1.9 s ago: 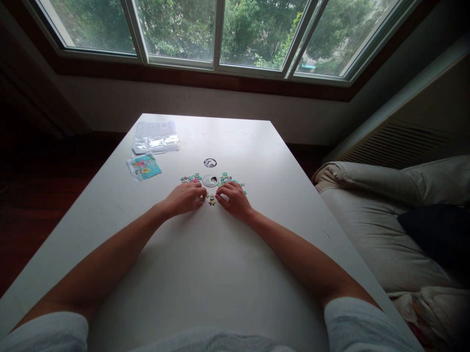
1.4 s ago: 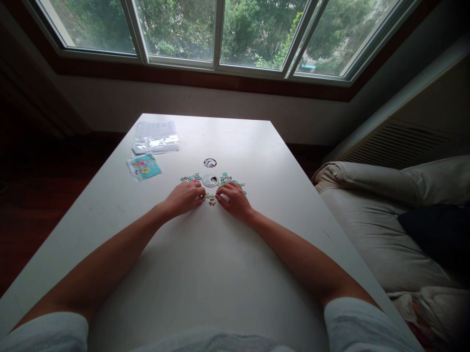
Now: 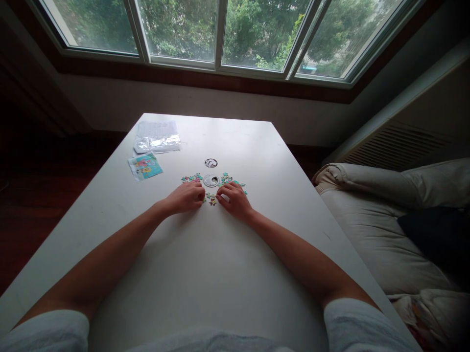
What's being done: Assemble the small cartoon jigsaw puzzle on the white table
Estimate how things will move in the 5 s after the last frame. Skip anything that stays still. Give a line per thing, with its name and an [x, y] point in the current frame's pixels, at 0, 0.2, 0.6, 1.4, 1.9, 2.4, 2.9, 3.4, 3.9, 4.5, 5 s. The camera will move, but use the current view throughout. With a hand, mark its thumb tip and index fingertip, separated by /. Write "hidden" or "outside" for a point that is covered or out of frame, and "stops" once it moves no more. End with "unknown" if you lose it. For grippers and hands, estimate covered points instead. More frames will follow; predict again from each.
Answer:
left hand: [200, 200]/[201, 202] [201, 195]/[203, 195] [202, 194]/[204, 196] [204, 198]/[204, 198] [207, 197]/[208, 198] [211, 199]/[212, 197] [212, 203]/[214, 199] [213, 203]/[214, 200] [209, 197]/[213, 194] [186, 185]/[190, 185] [183, 185]/[182, 186]

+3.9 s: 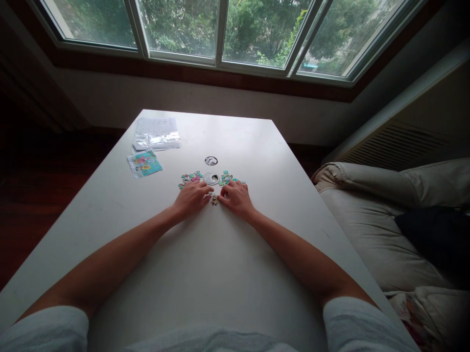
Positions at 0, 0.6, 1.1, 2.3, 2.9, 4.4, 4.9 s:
green patterned jigsaw piece: hidden hidden hidden [180, 186] [190, 192] [202, 198] [204, 198]
left hand: [210, 195]/[213, 192] [186, 182]/[190, 183] [184, 183]/[182, 183] [180, 186]/[177, 187] [183, 202]/[184, 202] [201, 199]/[201, 198] [202, 199]/[203, 198]
right hand: [218, 196]/[222, 197] [220, 193]/[223, 196] [219, 194]/[222, 196] [219, 194]/[222, 197] [219, 194]/[222, 197] [214, 204]/[215, 196] [213, 204]/[213, 197]

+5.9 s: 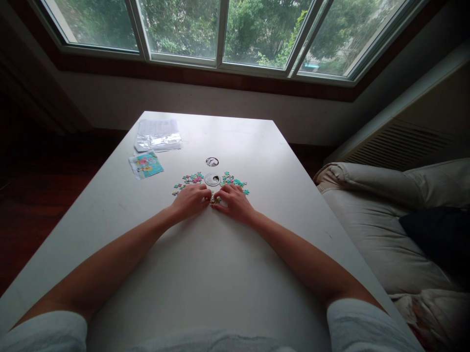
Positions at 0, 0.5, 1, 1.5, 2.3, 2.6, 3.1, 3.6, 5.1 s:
left hand: [208, 199]/[209, 202] [209, 202]/[213, 203] [208, 203]/[211, 206] [205, 192]/[204, 194] [211, 201]/[217, 199] [212, 203]/[219, 196] [215, 211]/[223, 206] unknown
right hand: [213, 207]/[215, 199] [214, 207]/[215, 199] [214, 204]/[215, 199] [240, 180]/[238, 178] [235, 185]/[235, 181] [234, 183]/[235, 180] [242, 178]/[241, 176] [241, 185]/[241, 184] [245, 179]/[244, 178]

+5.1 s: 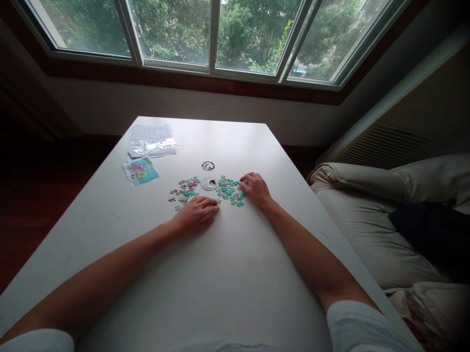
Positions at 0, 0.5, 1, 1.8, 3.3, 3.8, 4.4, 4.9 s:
teal jigsaw piece: hidden hidden [230, 189] [245, 179] hidden hidden hidden hidden
right hand: [241, 183]/[240, 183] [241, 183]/[239, 184] [230, 194]/[228, 191] [246, 178]/[248, 180] [227, 188]/[224, 187] [227, 191]/[225, 189] [241, 179]/[240, 177] [234, 181]/[233, 179]

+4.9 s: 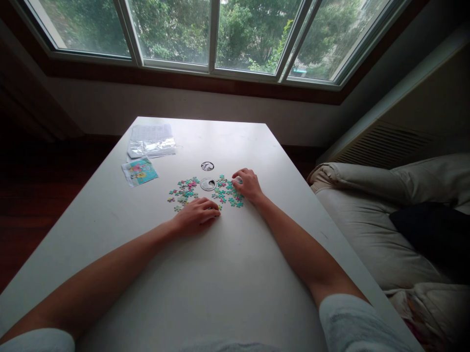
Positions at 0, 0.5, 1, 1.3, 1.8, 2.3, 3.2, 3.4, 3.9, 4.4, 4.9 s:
yellow cartoon jigsaw piece: hidden hidden hidden hidden hidden [214, 211] [214, 211] [214, 211] [210, 207] [206, 203] [207, 202]
teal and yellow jigsaw piece: hidden hidden hidden hidden [222, 182] [222, 183] [222, 183] [222, 183] [218, 186] [213, 195] [211, 199]
left hand: [216, 218]/[222, 216] [215, 218]/[222, 216] [215, 219]/[222, 216] [215, 218]/[222, 216] [215, 216]/[220, 217] [206, 203]/[209, 204] [206, 202]/[209, 205] [206, 202]/[208, 204] [206, 209]/[210, 206] [200, 203]/[206, 202] [201, 203]/[207, 201]
right hand: [233, 181]/[232, 179] [224, 187]/[223, 185] [224, 187]/[224, 185] [223, 188]/[223, 187] [241, 176]/[241, 176] [222, 186]/[220, 183] [223, 185]/[222, 184] [223, 186]/[222, 184] [222, 187]/[218, 188] [216, 199]/[214, 197] [215, 202]/[212, 202]

